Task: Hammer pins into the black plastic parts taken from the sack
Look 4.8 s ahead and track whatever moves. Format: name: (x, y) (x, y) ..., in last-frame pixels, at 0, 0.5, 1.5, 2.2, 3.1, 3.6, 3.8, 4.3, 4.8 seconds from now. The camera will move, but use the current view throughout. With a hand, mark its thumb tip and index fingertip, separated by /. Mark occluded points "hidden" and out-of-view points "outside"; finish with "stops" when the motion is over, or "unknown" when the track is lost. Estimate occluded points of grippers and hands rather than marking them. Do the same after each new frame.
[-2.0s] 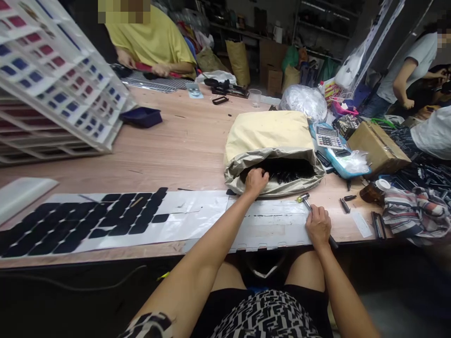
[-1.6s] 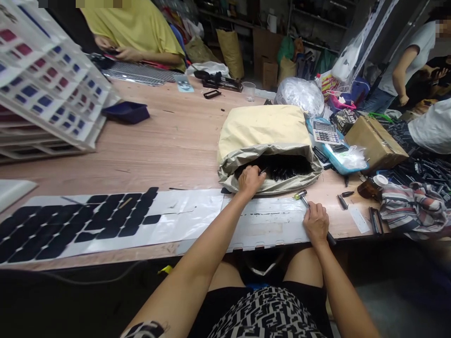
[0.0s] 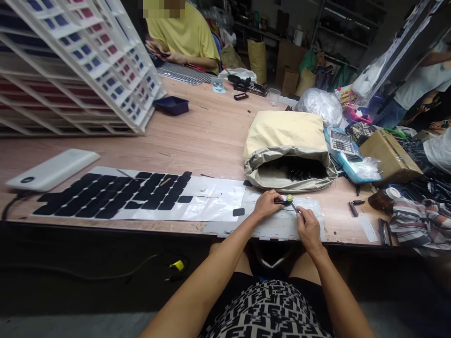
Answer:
small hammer with yellow-green tip: (297, 211) (320, 207) (319, 207) (318, 208) (318, 207) (319, 207) (319, 207) (325, 215) (296, 213)
black plastic part: hidden hidden hidden (278, 186) (315, 240) (290, 204) (285, 205) (284, 204) (282, 201)
left hand: (283, 205)/(283, 201) (284, 204)/(283, 201) (291, 192)/(292, 188) (281, 185)/(283, 185) (315, 246)/(320, 234) (290, 208)/(297, 197) (287, 210)/(287, 200) (284, 207)/(282, 203) (286, 207)/(284, 204)
right hand: (301, 214)/(297, 207) (321, 210)/(321, 204) (321, 211)/(320, 205) (320, 212)/(320, 206) (319, 211)/(320, 205) (320, 211)/(320, 205) (320, 210)/(321, 204) (327, 219)/(327, 217) (302, 223)/(296, 211)

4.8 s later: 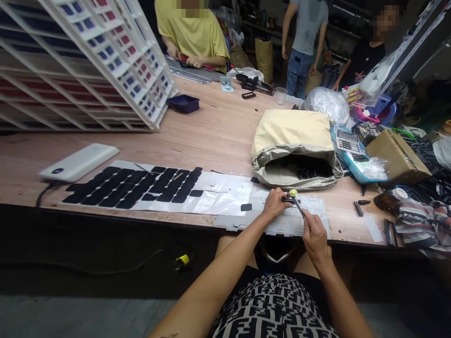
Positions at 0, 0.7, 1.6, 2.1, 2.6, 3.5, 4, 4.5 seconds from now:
small hammer with yellow-green tip: (301, 210) (311, 211) (334, 206) (330, 204) stops
black plastic part: (288, 199) (291, 201) (294, 202) (292, 200) (291, 201) (293, 201) (300, 265) hidden
left hand: (291, 204)/(289, 201) (291, 203)/(289, 201) (293, 204)/(290, 205) (293, 201)/(289, 202) (292, 201)/(288, 203) (293, 203)/(290, 204) (295, 262)/(294, 257) (284, 251)/(285, 248)
right hand: (307, 220)/(302, 209) (316, 219)/(313, 210) (335, 213)/(338, 208) (332, 210)/(333, 204) stops

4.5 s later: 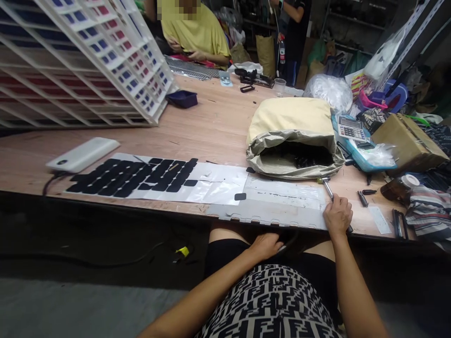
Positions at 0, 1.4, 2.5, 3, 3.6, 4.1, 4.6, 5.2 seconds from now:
small hammer with yellow-green tip: (331, 196) (331, 197) (308, 199) (320, 194) (319, 195) (319, 196) (320, 196) (298, 199)
black plastic part: hidden (287, 189) (288, 189) (292, 223) hidden hidden hidden hidden
black plastic part: hidden hidden hidden hidden hidden hidden (291, 181) (285, 190)
left hand: (282, 243)/(284, 240) (289, 192)/(290, 188) (289, 193)/(289, 189) (289, 224)/(295, 225) (292, 243)/(296, 241) (301, 169)/(297, 167) (289, 184)/(291, 180) (287, 193)/(287, 189)
right hand: (332, 203)/(334, 195) (331, 203)/(331, 197) (313, 205)/(309, 196) (323, 200)/(321, 192) (323, 201)/(321, 192) (322, 202)/(321, 193) (322, 201)/(321, 193) (303, 208)/(299, 197)

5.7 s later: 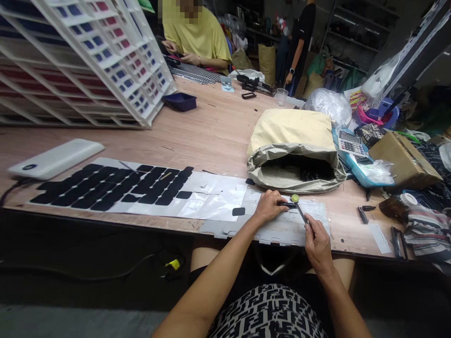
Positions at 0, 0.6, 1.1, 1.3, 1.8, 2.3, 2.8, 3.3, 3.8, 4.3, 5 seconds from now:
small hammer with yellow-green tip: (304, 216) (322, 214) (322, 215) (321, 217) (322, 217) (322, 215) (319, 218) (300, 218) (308, 220) (326, 215) (326, 216)
black plastic part: (287, 205) (290, 202) (269, 258) hidden hidden hidden hidden hidden hidden hidden hidden
black plastic part: hidden hidden hidden hidden hidden (298, 182) (287, 206) (284, 203) (287, 205) (288, 207) hidden
left hand: (288, 208)/(288, 204) (288, 206)/(288, 203) (272, 260)/(269, 266) (280, 269)/(280, 267) (307, 171)/(302, 171) (300, 187)/(299, 182) (288, 208)/(287, 204) (287, 208)/(286, 205) (287, 208)/(286, 205) (291, 213)/(287, 211) (284, 267)/(281, 265)
right hand: (307, 226)/(304, 214) (327, 221)/(325, 213) (325, 221)/(324, 213) (326, 222)/(324, 213) (326, 223)/(324, 214) (326, 222)/(324, 214) (321, 224)/(319, 214) (305, 226)/(300, 216) (312, 226)/(308, 217) (329, 220)/(328, 214) (328, 221)/(327, 214)

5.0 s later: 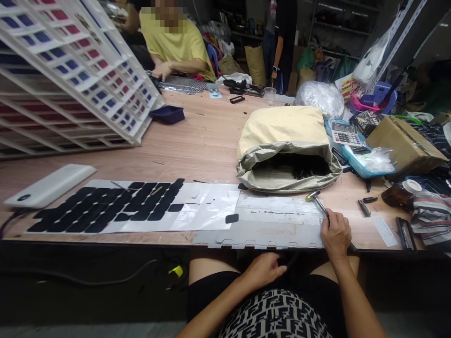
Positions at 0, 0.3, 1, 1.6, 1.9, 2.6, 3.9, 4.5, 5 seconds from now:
small hammer with yellow-green tip: (325, 212) (324, 211) (324, 213) (319, 214) (298, 216) (308, 214) (325, 212) stops
black plastic part: hidden hidden (286, 188) (285, 203) (283, 202) (285, 203) hidden hidden hidden
left hand: (285, 269)/(283, 267) (287, 191)/(288, 192) (283, 191)/(287, 181) (281, 207)/(284, 198) (282, 206)/(284, 200) (282, 205)/(284, 201) (274, 264)/(276, 265) (278, 174)/(282, 170) (276, 178)/(279, 174)
right hand: (328, 217)/(326, 210) (328, 217)/(327, 210) (328, 218)/(327, 210) (322, 220)/(320, 210) (303, 223)/(299, 214) (314, 220)/(309, 212) (328, 218)/(327, 211) stops

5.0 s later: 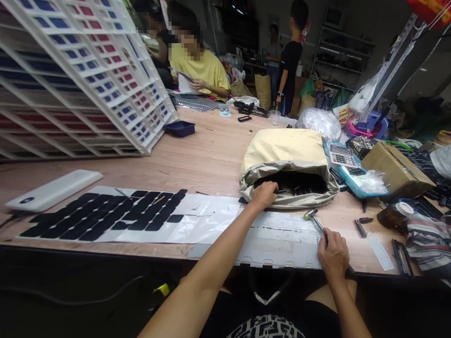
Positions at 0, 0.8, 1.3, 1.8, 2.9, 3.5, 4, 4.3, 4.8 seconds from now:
small hammer with yellow-green tip: (322, 230) (320, 233) (289, 240) (299, 239) (320, 232) (321, 233) (321, 234) (321, 233) (297, 236)
black plastic part: (278, 192) (280, 225) (280, 225) (279, 225) hidden hidden hidden hidden hidden
black plastic part: hidden hidden hidden hidden hidden hidden (285, 207) (278, 224) (278, 222)
left hand: (275, 194)/(278, 191) (278, 229)/(279, 224) (278, 229)/(279, 226) (278, 228)/(280, 224) (268, 284)/(265, 291) (275, 191)/(279, 188) (282, 210)/(285, 207) (278, 226)/(280, 222) (278, 226)/(281, 221)
right hand: (325, 237)/(324, 230) (322, 240)/(321, 229) (296, 248)/(291, 238) (305, 247)/(301, 238) (323, 239)/(322, 232) (324, 240)/(323, 232) (324, 241)/(323, 232) (325, 239)/(323, 232) (302, 244)/(297, 235)

